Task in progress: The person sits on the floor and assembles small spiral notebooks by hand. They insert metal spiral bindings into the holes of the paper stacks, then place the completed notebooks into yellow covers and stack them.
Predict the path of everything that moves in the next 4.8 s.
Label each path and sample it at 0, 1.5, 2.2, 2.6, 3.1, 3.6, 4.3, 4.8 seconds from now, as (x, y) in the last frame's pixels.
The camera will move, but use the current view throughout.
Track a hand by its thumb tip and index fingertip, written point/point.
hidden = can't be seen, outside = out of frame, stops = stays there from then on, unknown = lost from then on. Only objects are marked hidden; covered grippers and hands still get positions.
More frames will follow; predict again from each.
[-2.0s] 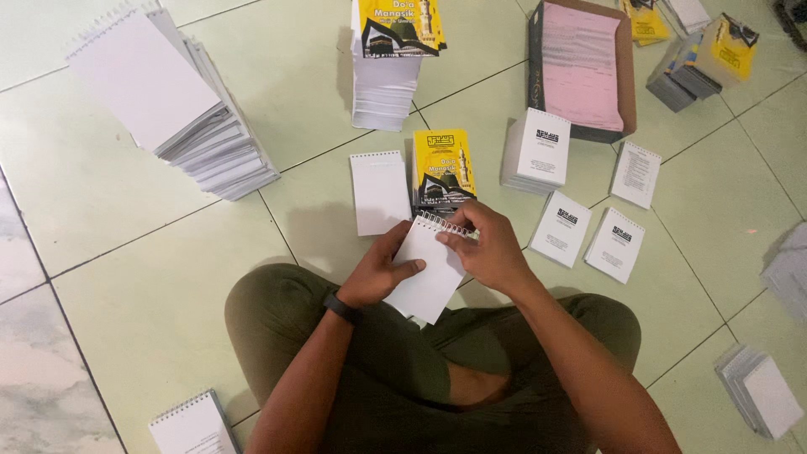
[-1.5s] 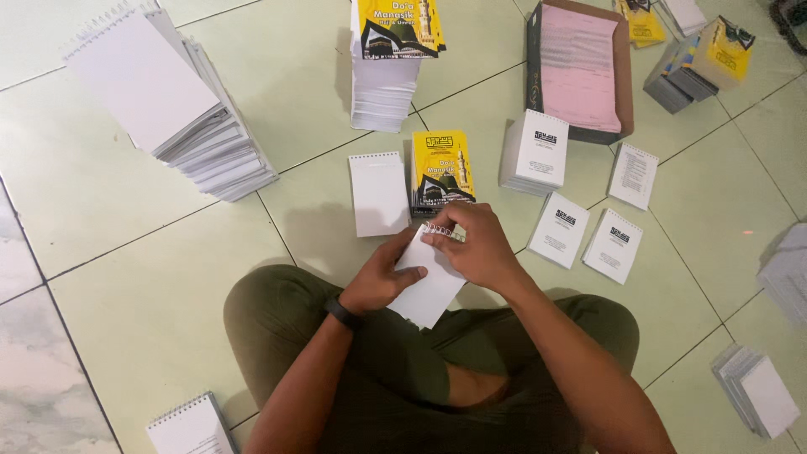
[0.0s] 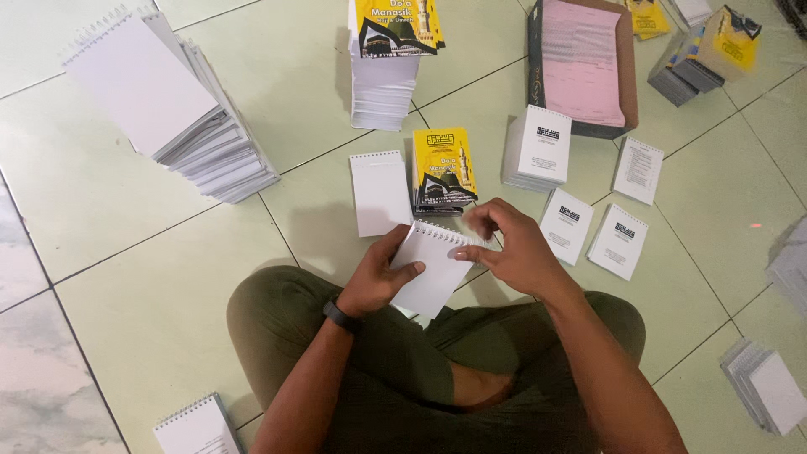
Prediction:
white spiral notebook: (431, 269) (433, 266) (428, 269) (426, 268) (425, 264) (418, 262) (210, 96) (122, 84)
left hand: (422, 262)/(429, 235) (426, 260)/(434, 231) (423, 263)/(431, 244) (421, 265)/(435, 242) (416, 258)/(428, 236) (415, 256)/(417, 225) (334, 199)/(349, 201) (350, 201)/(356, 198)
right hand: (453, 253)/(465, 227) (453, 240)/(457, 229) (441, 237)/(446, 227) (433, 240)/(443, 224) (444, 239)/(451, 228) (439, 241)/(454, 220) (227, 69)/(248, 37) (150, 64)/(173, 33)

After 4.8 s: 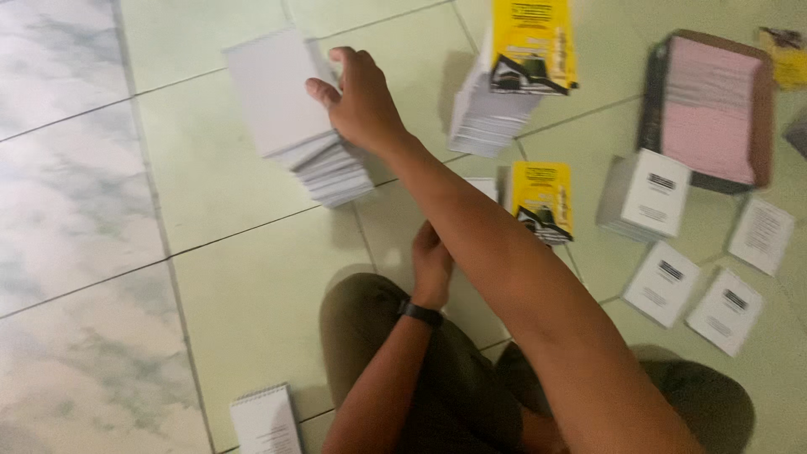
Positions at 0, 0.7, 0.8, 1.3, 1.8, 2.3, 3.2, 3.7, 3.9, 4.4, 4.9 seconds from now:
stack of punched printed pages: (662, 284) (662, 284) (662, 284) (662, 284) (676, 294) (692, 296) (737, 280) (686, 266) (683, 264) (683, 263) (706, 255)
left hand: (455, 225)/(460, 223) (485, 241)/(487, 241) (475, 243)/(479, 238) (480, 239)/(481, 237) (486, 240)/(486, 240) (500, 246)/(499, 245) (666, 273)/(675, 262) (648, 267)/(652, 256) (653, 268)/(648, 257) (648, 269)/(653, 254) (658, 254)/(661, 249)
right hand: (310, 81)/(331, 54) (705, 238)/(725, 232) (718, 256)/(718, 245) (667, 300)/(682, 267) (661, 299)/(675, 267) (668, 299)/(681, 268) (667, 286)/(681, 270) (655, 280)/(671, 259) (651, 279)/(666, 254) (653, 276)/(665, 253) (659, 268)/(700, 255)

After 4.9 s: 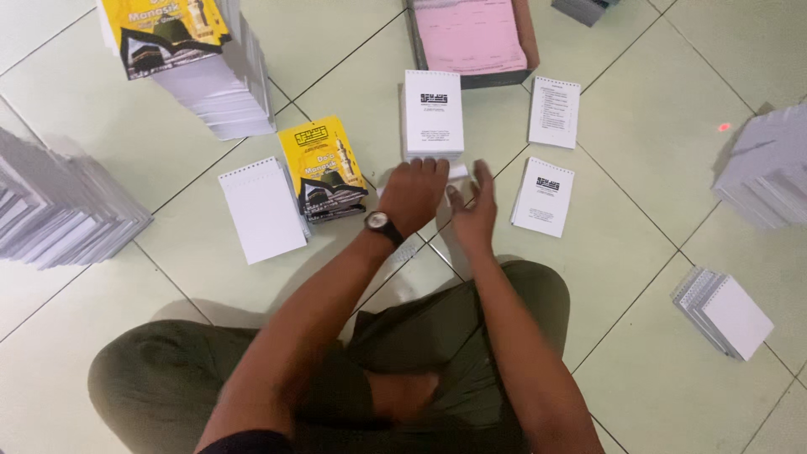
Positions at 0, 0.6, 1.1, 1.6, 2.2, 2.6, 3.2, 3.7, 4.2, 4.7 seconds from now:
stack of punched printed pages: (429, 179) (203, 210) (200, 214) (197, 220) (130, 207) (116, 208) (220, 227) (324, 256) (324, 258) (323, 265)
yellow cover sheet: (323, 164) (319, 176) (323, 165) (218, 202) (147, 196) (133, 199) (194, 175) hidden hidden hidden
blank white punched sheet: (262, 211) (262, 211) (262, 211) (262, 211) (262, 211) (233, 224) (228, 224) hidden hidden hidden
left hand: (435, 181)/(436, 175) (197, 207)/(180, 195) (193, 201)/(184, 194) (194, 196)/(195, 182) (124, 198)/(110, 188) (105, 197)/(88, 186) (205, 208)/(210, 188) (303, 271)/(278, 251) (309, 273)/(284, 243) (307, 276)/(301, 262)
right hand: (451, 191)/(480, 163) (340, 197)/(360, 183) (343, 186)/(354, 181) (248, 220)/(267, 193) (265, 258)/(259, 255) (254, 260)/(246, 261) (248, 276)/(222, 267) (347, 263)/(348, 254) (347, 272)/(345, 253) (341, 275)/(340, 269)

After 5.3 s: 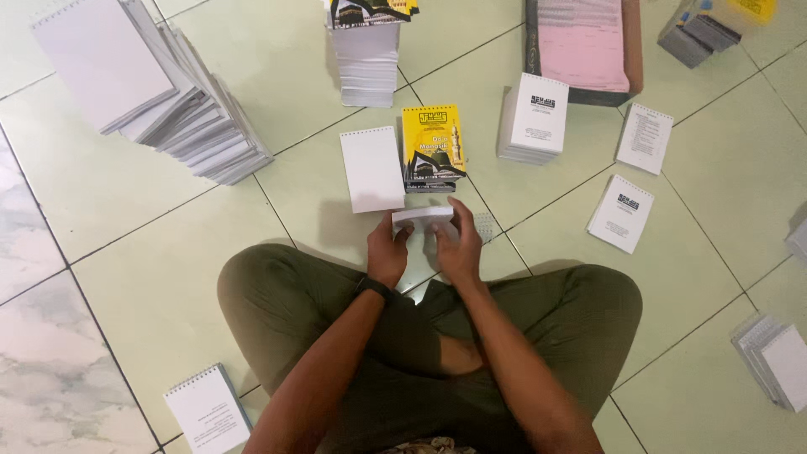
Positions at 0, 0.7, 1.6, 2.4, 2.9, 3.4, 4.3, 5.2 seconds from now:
stack of punched printed pages: (422, 219) (420, 215) (406, 197) (411, 204) (435, 219) (440, 230) (448, 237) (443, 236)
metal spiral binding: (483, 224) (483, 224) (479, 208) (508, 196) (505, 186) (448, 190) (464, 197) (465, 194)
left hand: (406, 225)/(404, 211) (401, 224)/(393, 209) (400, 203)/(393, 193) (404, 209)/(397, 198) (431, 213)/(428, 200) (437, 223)/(436, 213) (443, 230)/(447, 213) (435, 223)/(438, 211)
right hand: (436, 225)/(451, 196) (432, 225)/(438, 213) (487, 219)/(490, 208) (514, 209)/(515, 204) (517, 193)/(514, 173) (452, 193)/(449, 179) (455, 204)/(457, 190) (457, 205)/(465, 200)

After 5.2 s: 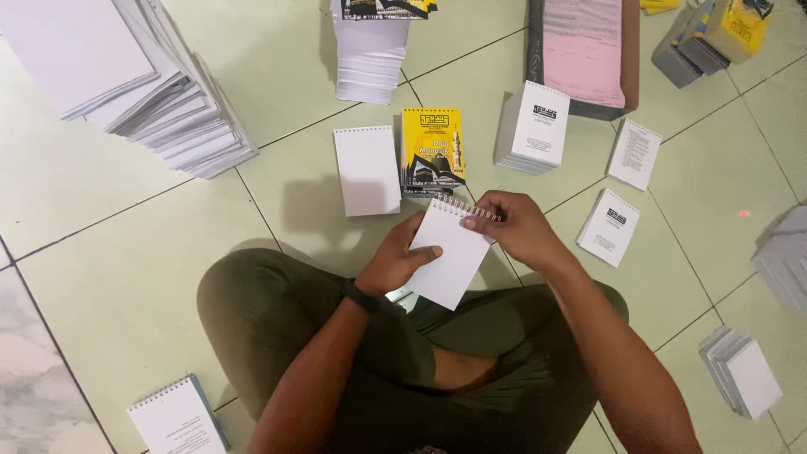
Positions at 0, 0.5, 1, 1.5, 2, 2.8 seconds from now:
right hand: (465, 222)/(472, 217) (474, 216)/(477, 221) (469, 223)/(475, 218) (449, 217)/(453, 211) (451, 212)/(451, 216) (454, 221)/(459, 215)

